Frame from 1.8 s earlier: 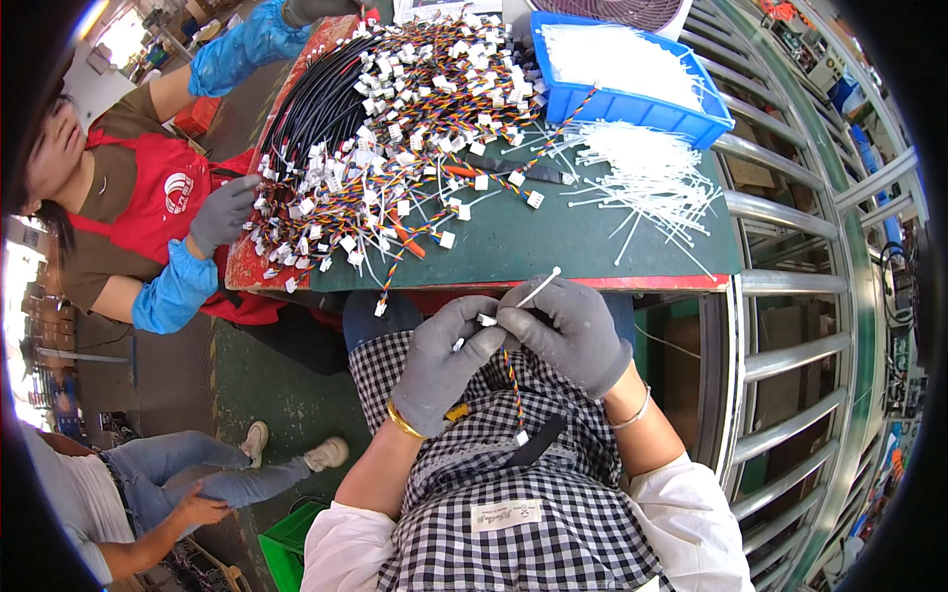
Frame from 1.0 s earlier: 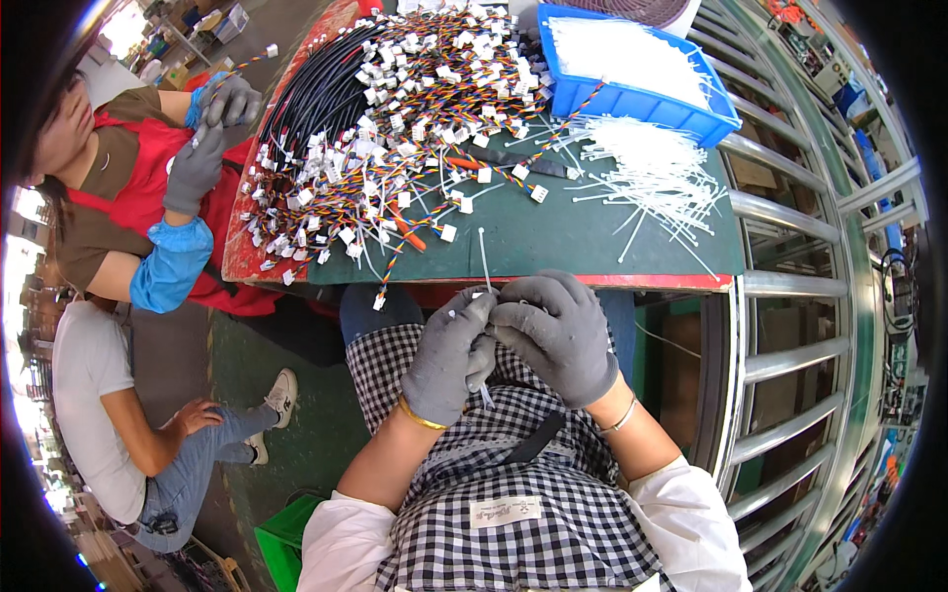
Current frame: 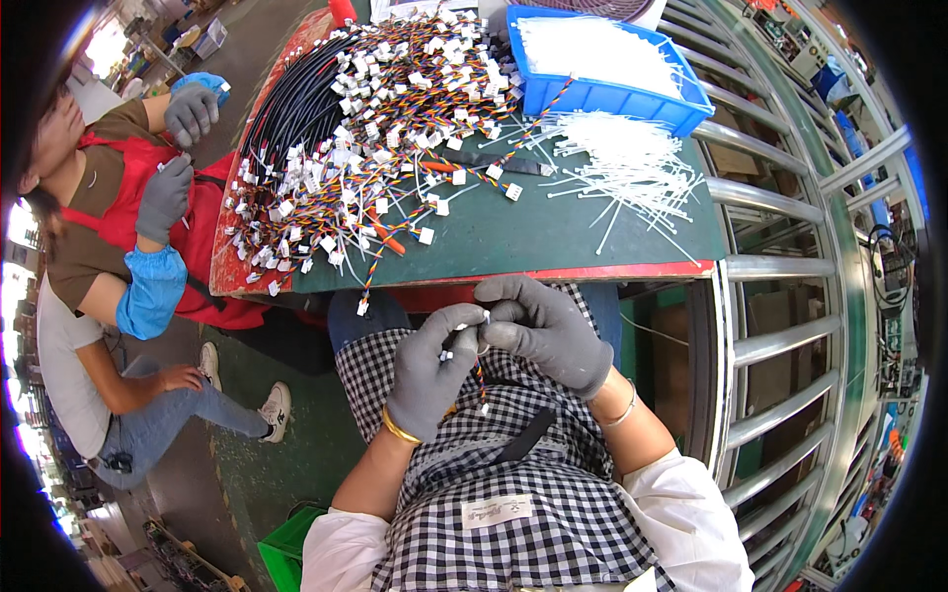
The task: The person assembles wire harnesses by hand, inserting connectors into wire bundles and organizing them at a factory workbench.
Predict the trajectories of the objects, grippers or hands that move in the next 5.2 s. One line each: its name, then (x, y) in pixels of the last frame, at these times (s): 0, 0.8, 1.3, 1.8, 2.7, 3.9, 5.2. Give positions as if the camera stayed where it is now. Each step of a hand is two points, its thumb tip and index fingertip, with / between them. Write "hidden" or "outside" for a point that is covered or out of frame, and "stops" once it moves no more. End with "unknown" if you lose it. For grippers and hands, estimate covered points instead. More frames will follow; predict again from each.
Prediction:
twisted wire harness with white connectors: (480, 370) (454, 412) (447, 394) (424, 391) (412, 208) (408, 234) (455, 225)
white zip tie: (486, 317) (491, 358) (491, 354) (489, 352) hidden (450, 216) (484, 183)
twisted wire harness with white connectors: (535, 124) (535, 124) (535, 124) (535, 124) (532, 121) (387, 317) (549, 308)
left hand: (474, 332)/(479, 310) (488, 367)/(478, 359) (503, 374)/(493, 360) (460, 351)/(462, 341) (411, 214)/(418, 189) (407, 207)/(406, 185) (515, 330)/(509, 308)
right hand: (496, 331)/(484, 295) (507, 337)/(509, 329) (512, 344)/(510, 339) (547, 323)/(542, 342) (517, 169)/(514, 157) (381, 339)/(390, 342) (522, 343)/(515, 309)

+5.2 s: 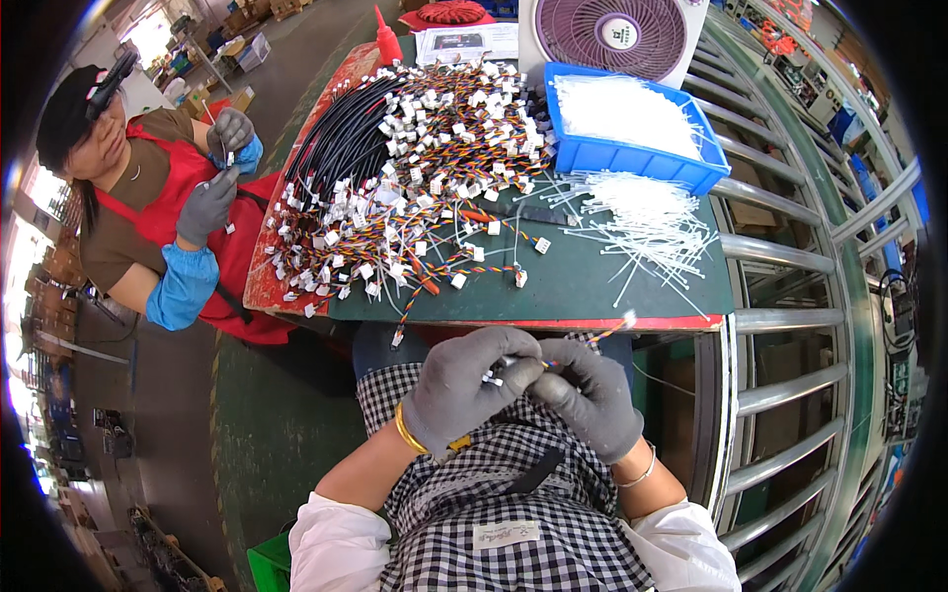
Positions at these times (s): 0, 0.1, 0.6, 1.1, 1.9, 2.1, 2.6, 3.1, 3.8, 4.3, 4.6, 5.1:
twisted wire harness with white connectors: (570, 352) (553, 365) (518, 387) (502, 376) (505, 391) (510, 403) (519, 392) (525, 385) (504, 376) stops
white zip tie: hidden hidden hidden hidden (546, 353) (530, 362) (515, 350) (508, 336) (539, 347) stops
left hand: (537, 371)/(534, 351) (539, 381)/(533, 362) (516, 388)/(519, 368) (494, 360)/(504, 349) (526, 376)/(525, 366) (518, 374)/(528, 377) (523, 383)/(530, 379) (520, 376)/(530, 387) (497, 365)/(509, 362) stops
right hand: (543, 382)/(538, 352) (543, 385)/(532, 368) (531, 379)/(514, 387) (525, 388)/(521, 386) (596, 326)/(586, 329) (584, 337)/(576, 336) (534, 349)/(538, 346) (539, 332)/(538, 335) (601, 340)/(606, 333) (585, 342)/(591, 337) (585, 333)/(590, 328) (581, 332)/(588, 314)

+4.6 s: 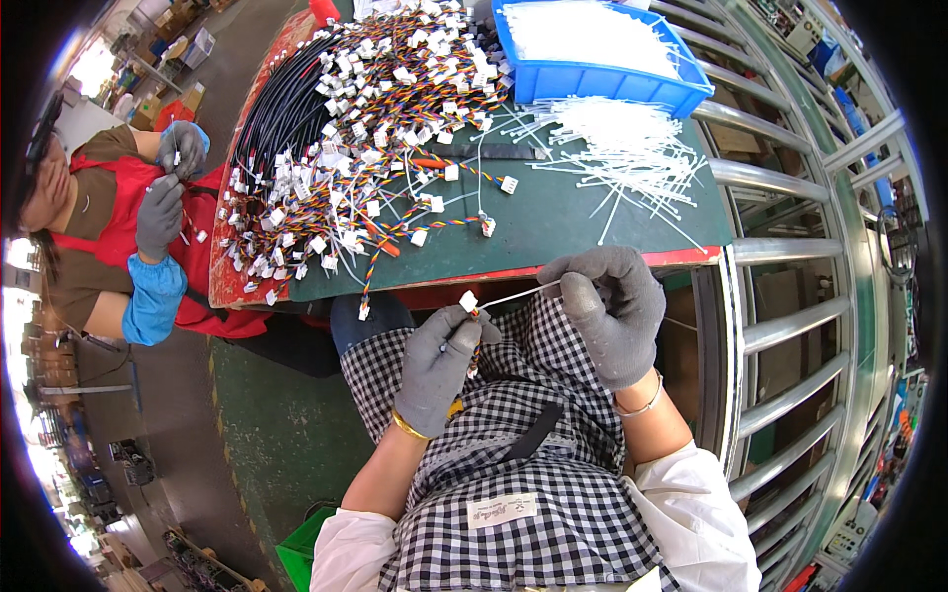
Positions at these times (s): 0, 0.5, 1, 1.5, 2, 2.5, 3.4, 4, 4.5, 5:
twisted wire harness with white connectors: (477, 343) (478, 344) (482, 345) (490, 342) (515, 352) (516, 353) (479, 302) (472, 343) (495, 338) (472, 333)
white zip tie: (511, 299) (515, 300) (534, 293) (513, 296) (499, 290) (505, 281) (453, 304) (469, 301) (495, 320) (514, 306)
left hand: (476, 324)/(488, 316) (478, 325)/(490, 318) (486, 330)/(491, 320) (490, 332)/(490, 320) (486, 324)/(495, 315) (489, 320)/(504, 316) (443, 278)/(451, 265) (469, 308)/(469, 290) (495, 328)/(484, 302) (500, 323)/(496, 310)
right hand: (568, 281)/(573, 274) (563, 279)/(569, 257) (513, 309)/(511, 301) (495, 321)/(494, 310) (492, 308)/(494, 304) (502, 302)/(505, 300) (494, 366)/(494, 352) (490, 314)/(481, 273) (509, 308)/(500, 280) (545, 293)/(540, 301)

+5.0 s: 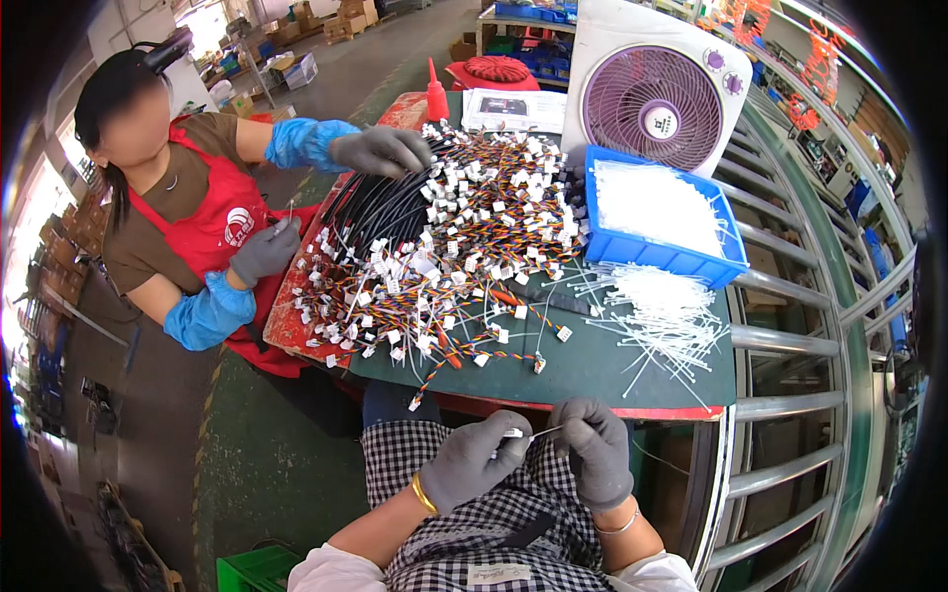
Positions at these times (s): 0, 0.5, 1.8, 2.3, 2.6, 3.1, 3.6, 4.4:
twisted wire harness with white connectors: (510, 355) (510, 355) (510, 355) (510, 355) (510, 355) (436, 330) (444, 336) (444, 336)
pile of zip-tied wire harnesses: (373, 300) (373, 300) (373, 284) (366, 265) (371, 267) (370, 257) (371, 261) (381, 270)
left hand: (530, 443)/(528, 431) (523, 464)/(519, 451) (417, 323)/(426, 283) (429, 306)/(430, 253) (449, 360)/(428, 277) (386, 295)/(420, 272) (379, 302)/(418, 271) (528, 414)/(534, 391)
right hand: (573, 428)/(567, 432) (579, 423)/(570, 431) (515, 254)/(502, 213) (526, 210)/(524, 186) (517, 262)/(513, 196) (528, 210)/(518, 179) (574, 175)/(551, 156) (618, 380)/(623, 365)

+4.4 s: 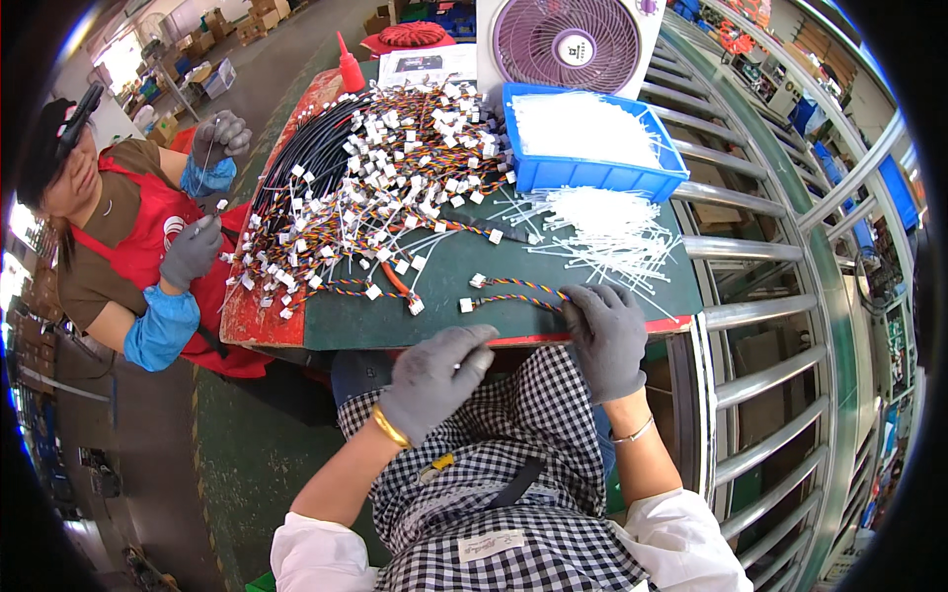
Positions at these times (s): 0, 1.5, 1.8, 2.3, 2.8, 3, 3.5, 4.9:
twisted wire harness with white connectors: (521, 300) (496, 425) (515, 395) (487, 401) (482, 402) (482, 427) (488, 430) (480, 394)
white zip tie: hidden hidden hidden hidden hidden (529, 356) (512, 375) (528, 362)
left hand: (489, 353)/(489, 329) (511, 402)/(517, 400) (518, 406)/(509, 391) (508, 389)/(492, 367) (503, 390)/(493, 366) (498, 384)/(494, 373) (504, 394)/(511, 406) (487, 379)/(486, 374)
right hand: (575, 303)/(576, 287) (524, 369)/(520, 371) (519, 364)/(531, 377) (515, 363)/(530, 345) (494, 404)/(496, 390) (586, 333)/(576, 330) (517, 367)/(524, 354) (575, 359)/(582, 354)

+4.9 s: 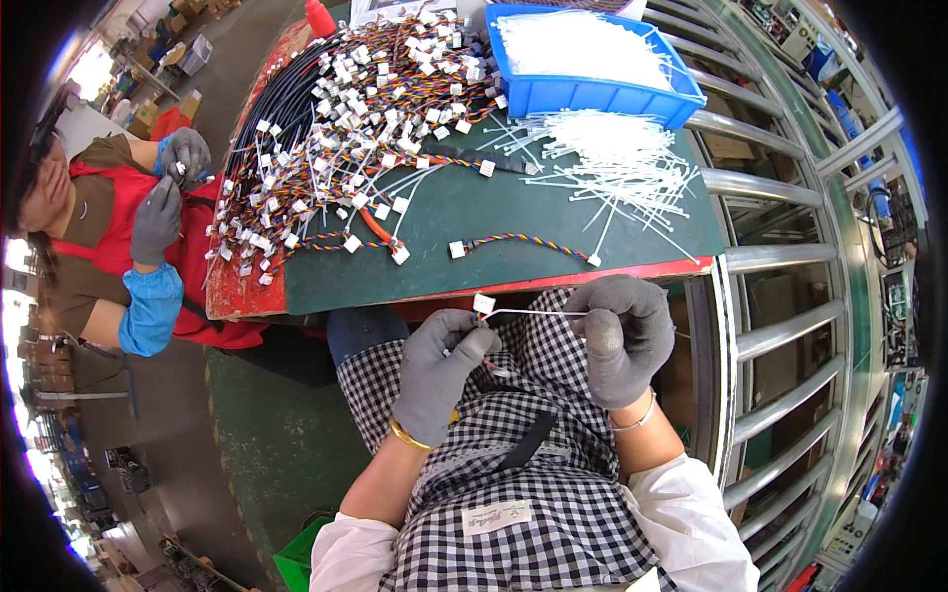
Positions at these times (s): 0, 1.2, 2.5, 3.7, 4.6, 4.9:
white zip tie: (530, 312) (541, 332) (487, 295) (504, 294) (492, 294) (493, 295)
left hand: (487, 331)/(486, 325) (499, 343)/(487, 329) (503, 351)/(492, 333) (488, 345)/(484, 331) (477, 334)/(490, 330) (472, 327)/(489, 323)
right hand: (584, 311)/(592, 304) (545, 349)/(563, 330) (488, 294)/(494, 272) (499, 317)/(507, 303) (494, 331)/(502, 320) (494, 324)/(503, 311)

